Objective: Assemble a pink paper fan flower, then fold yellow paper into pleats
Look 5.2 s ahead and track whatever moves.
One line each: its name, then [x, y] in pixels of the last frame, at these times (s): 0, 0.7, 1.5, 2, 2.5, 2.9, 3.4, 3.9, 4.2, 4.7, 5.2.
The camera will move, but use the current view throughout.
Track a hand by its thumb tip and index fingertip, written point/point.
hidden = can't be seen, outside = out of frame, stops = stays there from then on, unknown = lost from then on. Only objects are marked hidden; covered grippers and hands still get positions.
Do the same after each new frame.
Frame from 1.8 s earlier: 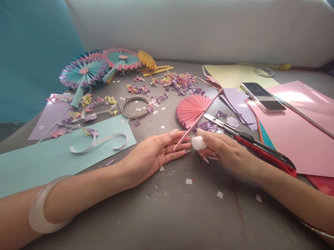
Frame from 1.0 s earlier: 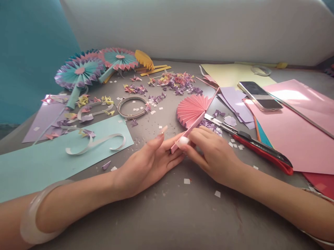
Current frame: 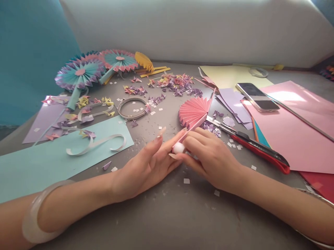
pink pleated paper fan with purple edge: [196, 115] [192, 114] [190, 112] [190, 113] [190, 113] [189, 116] [189, 117] [179, 108] stops
small white glue container: [178, 148] [185, 140] [181, 143] [179, 146] [179, 147] [180, 159] [175, 189] [230, 96] [218, 97] stops
left hand: [164, 129]/[189, 130] [163, 130]/[192, 129] [165, 135]/[189, 129] [165, 134]/[186, 129] [165, 134]/[185, 129] [170, 129]/[180, 131] [189, 147]/[187, 144] [178, 143]/[177, 138] [178, 141]/[176, 137] stops
right hand: [180, 150]/[190, 156] [185, 137]/[193, 146] [179, 145]/[190, 154] [177, 148]/[190, 157] [176, 151]/[188, 158] [176, 168]/[183, 165] [172, 205]/[185, 192] [222, 103]/[220, 101] [220, 101]/[215, 99] [212, 102]/[207, 100] [205, 93]/[195, 80]

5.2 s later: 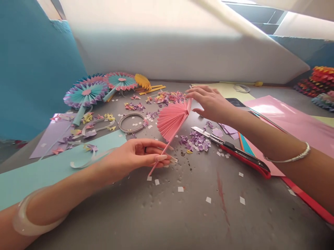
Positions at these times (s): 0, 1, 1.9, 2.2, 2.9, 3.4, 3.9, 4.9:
pink pleated paper fan with purple edge: [173, 123] [162, 101] [148, 96] [144, 97] [150, 99] [144, 99] [146, 100] [153, 100]
left hand: [169, 153]/[168, 148] [170, 149]/[167, 144] [169, 149]/[164, 143] [168, 150]/[165, 143] [169, 152]/[172, 142] [170, 152]/[172, 142] [169, 152]/[171, 148] [169, 154]/[169, 151]
right hand: [195, 109]/[185, 99] [174, 150]/[170, 144] [173, 159]/[170, 150] [173, 158]/[163, 150] [172, 160]/[164, 140] [174, 158]/[163, 141] [173, 160]/[158, 144] [168, 164]/[163, 148]

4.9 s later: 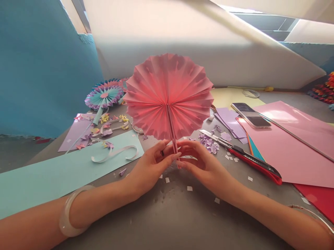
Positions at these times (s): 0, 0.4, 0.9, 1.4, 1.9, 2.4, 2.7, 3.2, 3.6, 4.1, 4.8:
pink pleated paper fan with purple edge: [168, 103] [148, 110] [139, 109] [147, 108] [163, 107] [166, 107] [166, 107] [166, 104] [177, 106] [159, 105] [150, 114]
left hand: [181, 153]/[181, 150] [181, 150]/[186, 141] [178, 142]/[182, 139] [182, 147]/[187, 143] [188, 158]/[192, 160] [188, 157]/[192, 164] [188, 157]/[189, 162] [186, 158]/[194, 157] [187, 162]/[194, 170] [182, 159]/[184, 168] [186, 151]/[188, 168]
right hand: [180, 162]/[176, 147] [184, 162]/[187, 155] [179, 168]/[184, 160] [174, 173]/[180, 174] [172, 175]/[172, 174] [170, 176]/[175, 182] [170, 174]/[173, 181] [180, 181]/[178, 183] [179, 190]/[178, 189] [178, 188]/[174, 187] [181, 176]/[174, 174]

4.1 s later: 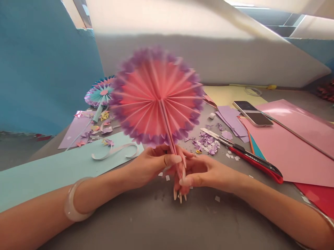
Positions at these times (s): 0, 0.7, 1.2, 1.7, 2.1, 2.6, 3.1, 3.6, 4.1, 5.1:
pink pleated paper fan with purple edge: [160, 101] [150, 111] [166, 110] [200, 133] [202, 125] [211, 123] [215, 122] [207, 94] [187, 109] [170, 170]
left hand: [183, 157]/[185, 166] [186, 149]/[188, 166] [181, 162]/[176, 173] [194, 181]/[186, 193] [195, 177]/[183, 197] [192, 167]/[180, 185] [188, 161]/[180, 178] [187, 150]/[177, 168] [203, 186]/[197, 194] [166, 134]/[166, 137]
right hand: [178, 186]/[174, 185] [181, 173]/[174, 172] [201, 144]/[199, 155] [191, 148]/[192, 156] [199, 144]/[197, 152] [211, 132]/[214, 143] [209, 131]/[208, 136] [216, 123]/[209, 129] [188, 153]/[186, 170] [229, 135]/[224, 130]

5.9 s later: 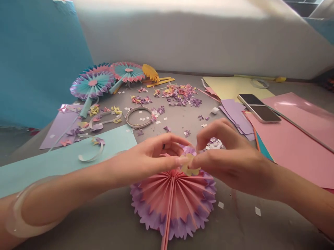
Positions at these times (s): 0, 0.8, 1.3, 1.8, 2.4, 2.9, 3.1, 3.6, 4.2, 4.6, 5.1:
yellow and lilac paper flower cutout: [190, 165] [184, 158] [185, 173] [189, 174] [188, 172] [174, 177] [173, 175] [172, 176] [172, 174] [172, 174] [175, 178]
left hand: [191, 158]/[194, 148] [179, 151]/[181, 124] unknown
right hand: [202, 155]/[193, 170] [202, 151]/[191, 149] [207, 179]/[198, 185] [223, 209]/[204, 209] [209, 174]/[204, 186] [172, 169]/[184, 172] [173, 166]/[182, 171] [170, 166]/[184, 173] [175, 165]/[183, 175] [176, 165]/[185, 167] [195, 167]/[196, 164]

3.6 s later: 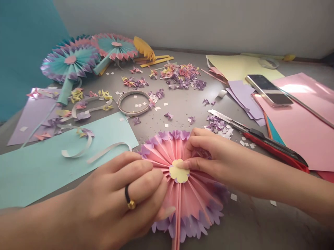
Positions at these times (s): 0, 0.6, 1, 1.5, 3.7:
left hand: [155, 201]/[166, 190] [167, 229]/[185, 206] [162, 228]/[183, 207] [163, 248]/[192, 200] [164, 248]/[221, 205]
right hand: [177, 158]/[193, 165] [182, 157]/[192, 167] [183, 157]/[192, 159] [208, 159]/[207, 155] [225, 160]/[222, 163]

